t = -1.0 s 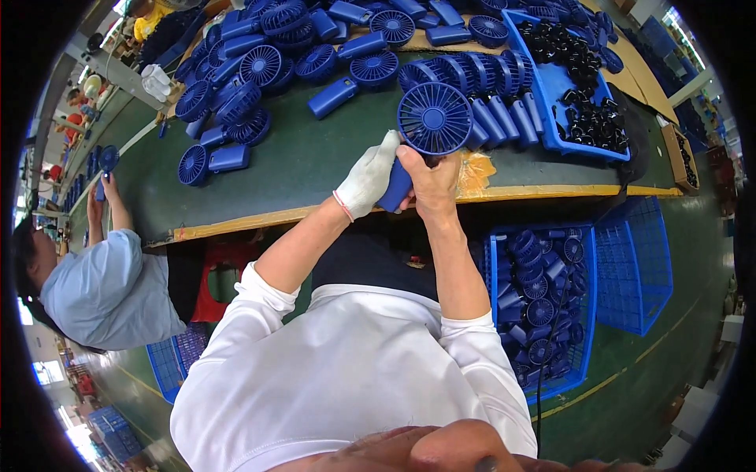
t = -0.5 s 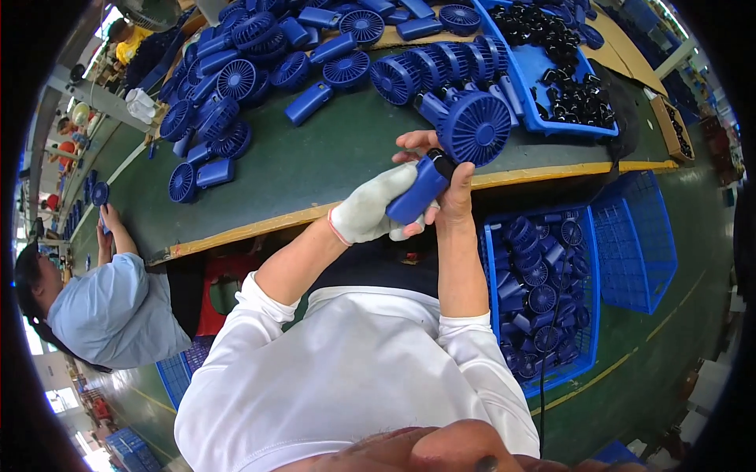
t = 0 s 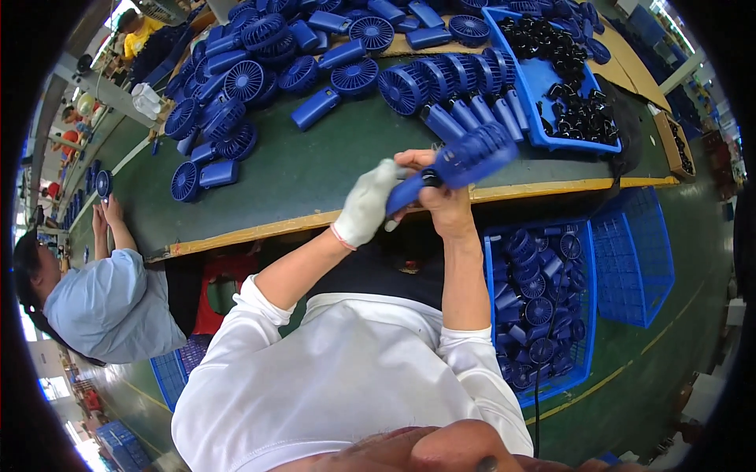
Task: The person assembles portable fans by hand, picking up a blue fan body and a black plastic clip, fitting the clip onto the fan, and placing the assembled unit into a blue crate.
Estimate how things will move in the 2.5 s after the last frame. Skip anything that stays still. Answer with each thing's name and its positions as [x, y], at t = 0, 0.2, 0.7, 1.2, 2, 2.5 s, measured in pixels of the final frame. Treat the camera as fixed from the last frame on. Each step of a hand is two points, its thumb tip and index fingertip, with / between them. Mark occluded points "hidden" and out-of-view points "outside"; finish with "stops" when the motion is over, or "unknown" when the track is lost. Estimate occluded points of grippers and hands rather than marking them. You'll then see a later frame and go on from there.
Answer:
blue portable fan with black clip: [455, 168] [394, 125] [375, 109] [425, 224] [570, 340] hidden
pair of blue portable fans: [428, 97] [428, 97] [436, 95] [515, 225] [581, 361] hidden
left hand: [396, 177]/[405, 176] [314, 121]/[333, 126] [324, 96]/[308, 86] [326, 98]/[305, 82] [318, 99]/[301, 82] [360, 80]/[331, 89]
right hand: [423, 189]/[403, 161] [385, 158]/[411, 132] [401, 147]/[413, 128] [447, 271]/[463, 258] [560, 354]/[563, 361] [509, 344]/[512, 347]

